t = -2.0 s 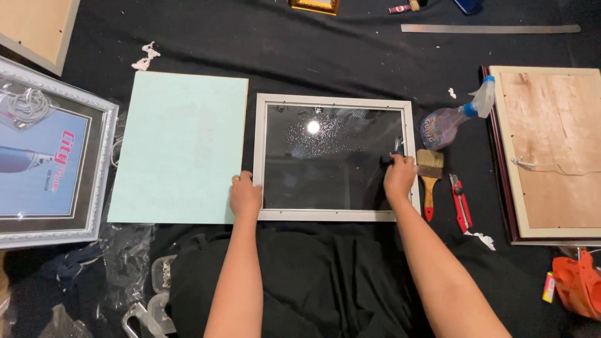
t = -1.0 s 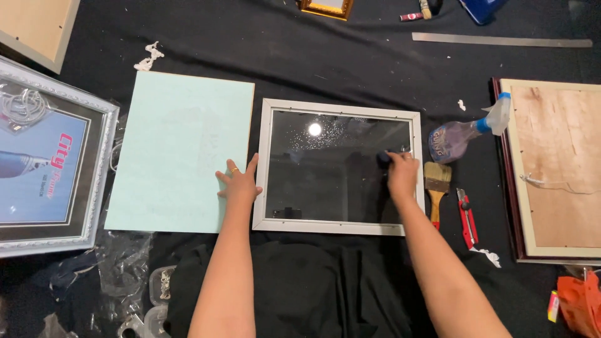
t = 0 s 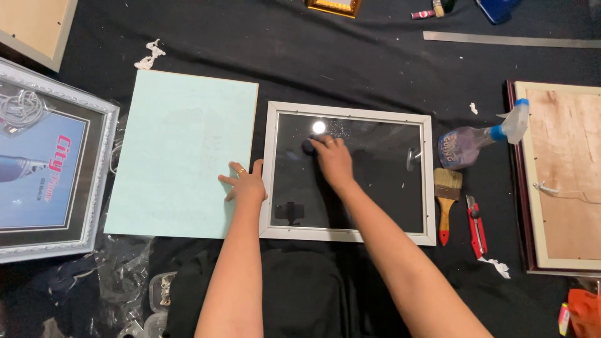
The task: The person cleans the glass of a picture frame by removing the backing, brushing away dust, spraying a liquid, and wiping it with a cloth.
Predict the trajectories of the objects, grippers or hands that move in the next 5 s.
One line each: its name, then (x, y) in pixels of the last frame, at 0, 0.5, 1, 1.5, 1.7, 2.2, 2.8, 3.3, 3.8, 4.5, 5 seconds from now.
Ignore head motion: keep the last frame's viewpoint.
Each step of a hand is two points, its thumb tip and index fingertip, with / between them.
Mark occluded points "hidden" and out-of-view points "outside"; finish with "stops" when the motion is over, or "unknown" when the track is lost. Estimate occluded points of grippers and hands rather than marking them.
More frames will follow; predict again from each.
dark blue cloth: (311, 146) (399, 146) (283, 131) (395, 131) (402, 130) (305, 123) (333, 123) (413, 132) (408, 134) (323, 121) (286, 122)
right hand: (322, 152)/(314, 144) (400, 152)/(399, 143) (287, 140)/(281, 133) (400, 138)/(395, 128) (402, 139)/(404, 128) (306, 135)/(304, 123) (340, 131)/(331, 123) (413, 140)/(414, 131) (409, 140)/(409, 132) (326, 129)/(323, 129) (291, 135)/(283, 128)

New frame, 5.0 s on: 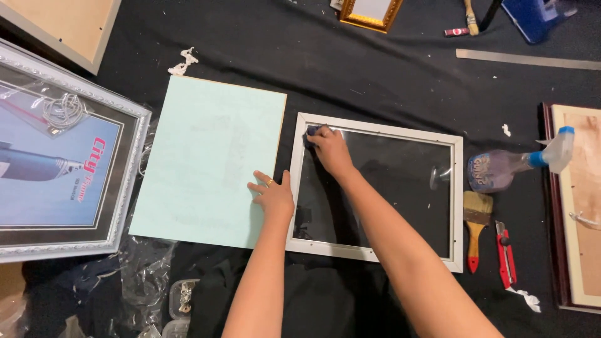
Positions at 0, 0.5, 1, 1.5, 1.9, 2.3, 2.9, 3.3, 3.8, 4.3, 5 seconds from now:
dark blue cloth: (314, 133) (307, 174) (315, 141) (303, 206) (301, 215) (312, 145) (314, 155) (317, 231) (331, 148) (337, 176) (352, 164)
left hand: (285, 216)/(283, 173) (282, 214)/(286, 165) (279, 210)/(286, 165) stops
right hand: (318, 147)/(310, 140) (316, 179)/(308, 175) (321, 150)/(311, 143) (310, 218)/(300, 212) (307, 225)/(301, 222) (320, 149)/(312, 145) (319, 161)/(311, 158) (323, 239)/(315, 239) (340, 152)/(330, 148) (343, 183)/(331, 175) (360, 168)/(353, 165)

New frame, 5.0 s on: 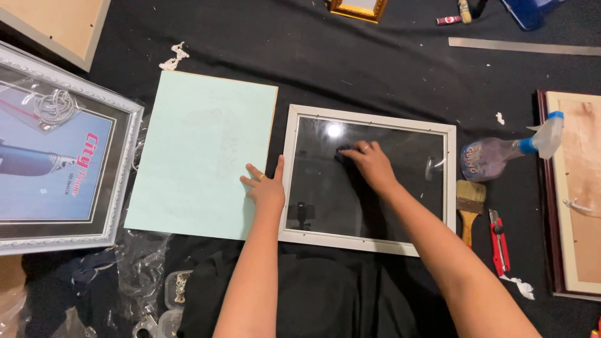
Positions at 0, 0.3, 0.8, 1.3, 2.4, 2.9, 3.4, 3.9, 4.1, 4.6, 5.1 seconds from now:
dark blue cloth: (344, 154) (356, 130) (353, 228) (375, 150) (383, 187) (394, 135) (396, 235) (403, 145) (405, 135) (405, 227) (404, 231)
left hand: (271, 198)/(279, 159) (271, 198)/(278, 158) (271, 193)/(283, 159) (271, 196)/(283, 161) (280, 200)/(283, 162) (281, 200)/(283, 160) (282, 200)/(284, 161) (282, 200)/(284, 162) (282, 200)/(284, 161) (280, 200)/(286, 168) (385, 254)/(390, 249)
right hand: (353, 158)/(345, 155) (363, 138)/(354, 130) (370, 237)/(355, 232) (386, 158)/(376, 150) (397, 196)/(388, 190) (402, 141)/(394, 136) (411, 245)/(399, 242) (413, 150)/(406, 144) (415, 140)/(407, 133) (421, 231)/(411, 229) (417, 235)/(409, 234)

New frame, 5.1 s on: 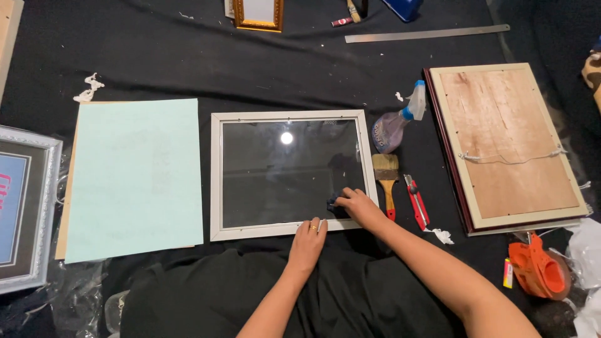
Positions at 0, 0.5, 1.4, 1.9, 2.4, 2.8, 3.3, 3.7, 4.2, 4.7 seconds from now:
dark blue cloth: (335, 204) (321, 208) (330, 137) (337, 208) (335, 136) (337, 122) (341, 151) (343, 178) (343, 208) (337, 183)
left hand: (320, 227)/(324, 222) (316, 222)/(317, 221) (312, 218)/(315, 219) (314, 226)/(321, 218) (309, 225)/(320, 218) (308, 223)/(319, 217) (316, 223)/(320, 221) stops
right hand: (347, 206)/(339, 206) (335, 215)/(327, 213) (342, 139)/(329, 137) (347, 211)/(339, 212) (345, 139)/(336, 133) (346, 129)/(342, 119) (346, 158)/(343, 149) (348, 184)/(348, 176) (352, 209)/(350, 204) (347, 179)/(341, 171)

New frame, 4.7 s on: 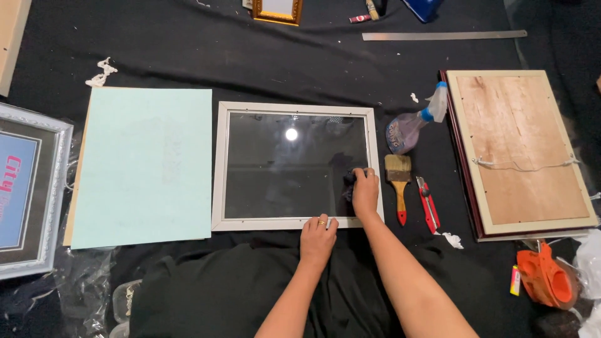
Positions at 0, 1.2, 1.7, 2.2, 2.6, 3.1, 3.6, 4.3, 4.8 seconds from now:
dark blue cloth: (350, 184) (346, 165) (337, 201) (343, 132) (346, 129) (325, 206) (315, 148) (306, 152) (300, 215)
left hand: (332, 226)/(333, 222) (326, 223)/(333, 219) (330, 223)/(331, 221) (324, 222)/(332, 219) (326, 225)/(331, 220) (322, 228)/(326, 224) (322, 226)/(326, 225) (324, 226)/(326, 223) (299, 238)/(299, 227)
right hand: (361, 180)/(356, 172) (355, 179)/(344, 161) (348, 205)/(339, 199) (353, 138)/(346, 126) (357, 136)/(344, 125) (335, 213)/(325, 204) (322, 155)/(314, 146) (314, 156)/(304, 150) (313, 219)/(298, 213)

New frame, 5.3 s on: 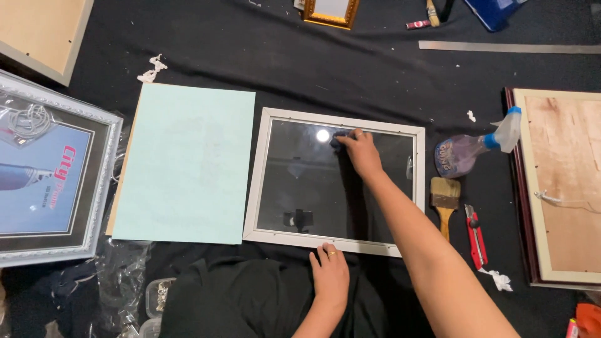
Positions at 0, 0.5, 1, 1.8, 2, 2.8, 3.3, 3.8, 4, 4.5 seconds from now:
dark blue cloth: (339, 141) (323, 184) (313, 211) (310, 151) (295, 204) (304, 129) (274, 218) (276, 152) (277, 128) (277, 168)
left hand: (336, 260)/(332, 246) (340, 264)/(334, 247) (327, 268)/(326, 243) (329, 274)/(327, 246) stops
right hand: (347, 146)/(337, 139) (328, 190)/(316, 183) (320, 218)/(307, 210) (316, 158)/(304, 148) (303, 210)/(289, 202) (312, 132)/(302, 122) (278, 220)/(266, 216) (283, 157)/(274, 147) (287, 135)/(274, 127) (285, 174)/(273, 164)

